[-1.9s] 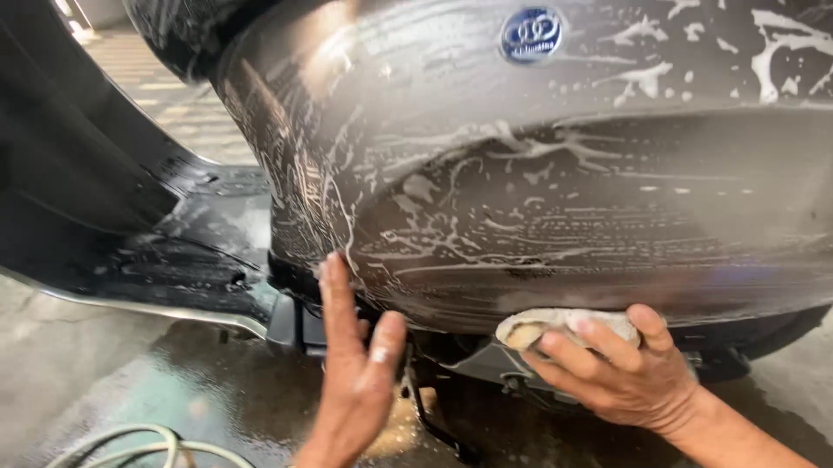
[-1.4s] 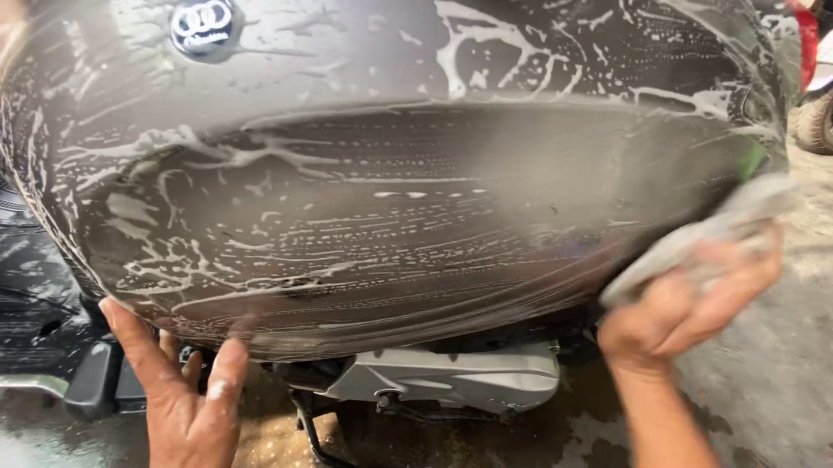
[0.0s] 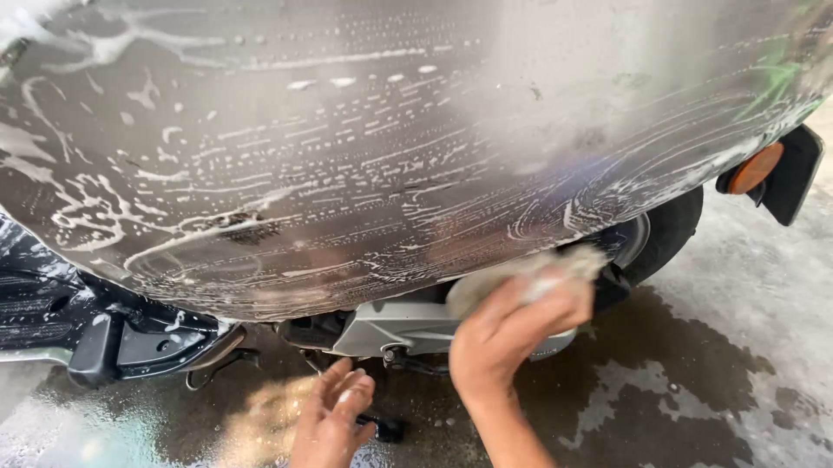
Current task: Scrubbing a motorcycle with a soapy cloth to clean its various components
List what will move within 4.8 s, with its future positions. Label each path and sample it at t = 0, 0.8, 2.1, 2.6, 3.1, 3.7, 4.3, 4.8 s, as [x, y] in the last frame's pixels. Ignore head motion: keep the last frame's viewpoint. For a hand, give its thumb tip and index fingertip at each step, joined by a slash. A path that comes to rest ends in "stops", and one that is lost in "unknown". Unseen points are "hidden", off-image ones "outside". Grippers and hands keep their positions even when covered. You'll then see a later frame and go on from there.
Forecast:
soapy off-white cloth: [523, 281] [514, 320] [451, 354] [533, 368] [547, 378] [552, 357] [453, 328] [347, 348]
left hand: [367, 381]/[353, 362] [427, 359]/[439, 360] [389, 366]/[384, 366] [444, 370]/[440, 367] [449, 373]/[445, 376] [410, 379]/[386, 371] [315, 374]/[305, 353] [305, 384]/[318, 334]
right hand: [527, 281]/[571, 267] [483, 331]/[487, 319] [444, 371]/[447, 356] [548, 352]/[558, 349] [568, 375]/[543, 362] [583, 355]/[577, 350] [447, 334]/[466, 325] [338, 356]/[343, 342]

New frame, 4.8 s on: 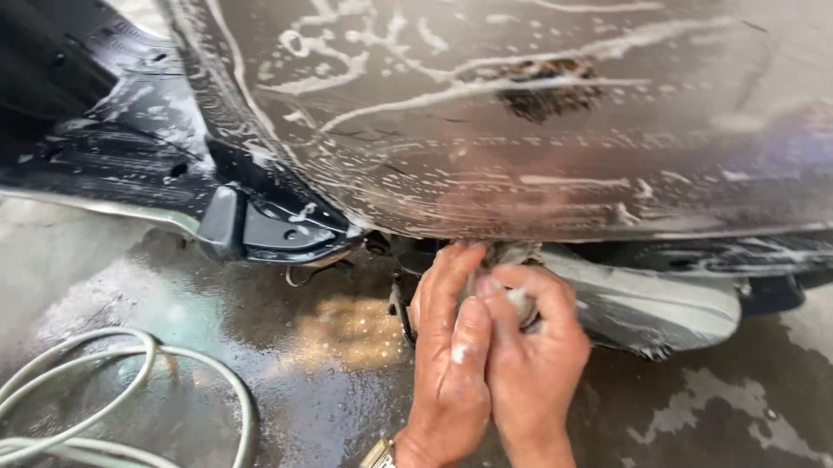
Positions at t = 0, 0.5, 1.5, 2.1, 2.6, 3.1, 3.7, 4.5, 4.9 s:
soapy off-white cloth: [512, 279] [455, 269] [454, 279] [425, 257] [459, 304] [420, 272] [487, 286] [701, 270] [688, 275]
left hand: [476, 307]/[480, 257] [468, 265]/[431, 248] [420, 281]/[439, 276] [409, 255]/[399, 246] [450, 310]/[463, 294] [408, 280]/[410, 271] [461, 279]/[438, 271] [565, 302]/[551, 268] [508, 302]/[522, 278]
right hand: [492, 285]/[496, 272] [571, 297]/[582, 269] [585, 314]/[584, 286] [579, 308]/[582, 287] [579, 309]/[583, 293] [573, 305]/[574, 297] [584, 308]/[581, 289] [605, 283]/[781, 263] [664, 257]/[783, 257]

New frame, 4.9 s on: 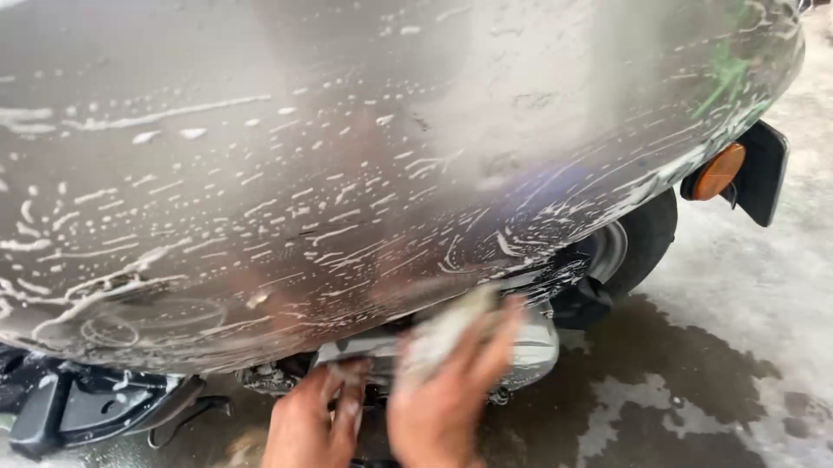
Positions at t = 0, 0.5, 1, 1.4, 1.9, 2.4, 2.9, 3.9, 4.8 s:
soapy off-white cloth: [450, 333] [488, 309] [516, 307] [465, 313] [506, 316] [577, 338] [560, 378] [484, 417] [460, 363]
left hand: [359, 391]/[372, 361] [372, 374]/[374, 339] [349, 381]/[360, 348] [357, 403]/[364, 371] [378, 394]/[383, 374] [417, 410]/[410, 386] [485, 407]/[475, 392] [351, 404]/[361, 379] [285, 394]/[297, 376]
right hand: [431, 323]/[510, 297] [440, 307]/[532, 294] [476, 298]/[569, 292] [431, 309]/[522, 287] [484, 308]/[570, 282] [556, 332]/[565, 328] [578, 343]/[554, 350] [515, 405]/[497, 392] [436, 362]/[464, 344]

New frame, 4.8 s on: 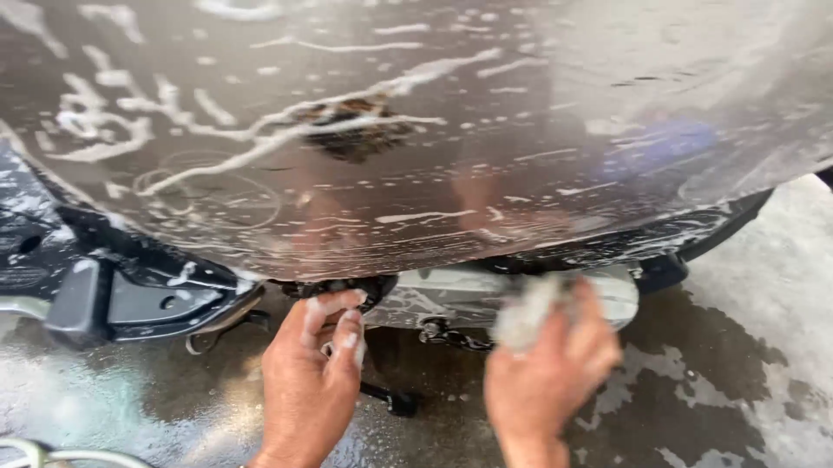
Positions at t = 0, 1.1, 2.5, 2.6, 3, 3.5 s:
soapy off-white cloth: [536, 309] [614, 254] [711, 231] [669, 247] [647, 182] hidden
left hand: [353, 319]/[364, 301] [395, 315]/[410, 298] [381, 307]/[389, 279] [390, 310]/[401, 282] [428, 325]/[449, 293] [374, 252]/[406, 193]
right hand: [507, 306]/[546, 291] [569, 246]/[688, 231] [663, 224]/[735, 219] [639, 228]/[707, 222] [578, 185]/[829, 81] unknown

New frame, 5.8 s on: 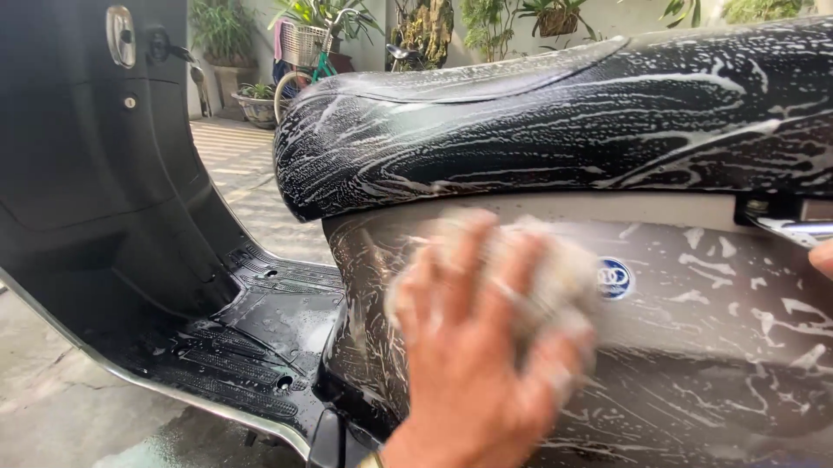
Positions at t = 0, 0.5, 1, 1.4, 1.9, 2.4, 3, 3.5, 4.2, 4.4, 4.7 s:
soapy off-white cloth: [508, 286] [418, 268] [757, 326] [681, 294] outside outside outside outside outside outside outside
left hand: [579, 329]/[533, 238] [430, 274]/[381, 219] [826, 397]/outside [762, 350]/[767, 244] outside outside outside outside outside outside outside

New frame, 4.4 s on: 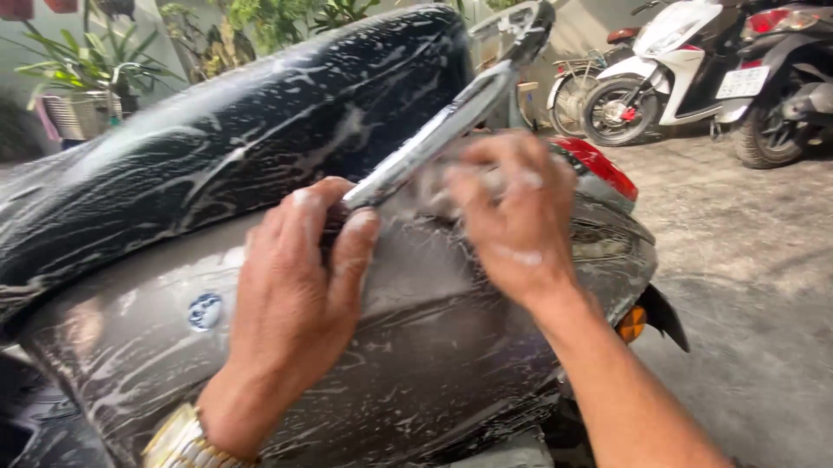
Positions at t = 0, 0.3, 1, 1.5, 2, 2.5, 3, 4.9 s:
soapy off-white cloth: [469, 185] [454, 196] [462, 200] [569, 241] [590, 200] [585, 212] [379, 311] outside
left hand: [361, 223]/[345, 192] [361, 217]/[344, 190] [359, 222]/[344, 196] [358, 222]/[344, 198] [366, 221]/[345, 192] [356, 225]/[340, 188] [260, 297]/[269, 242] outside
right hand: [442, 185]/[449, 183] [423, 191]/[442, 179] [439, 187]/[443, 191] [575, 242]/[577, 231] [592, 206]/[600, 197] [589, 210]/[596, 207] [325, 364]/[336, 337] [351, 223]/[352, 133]

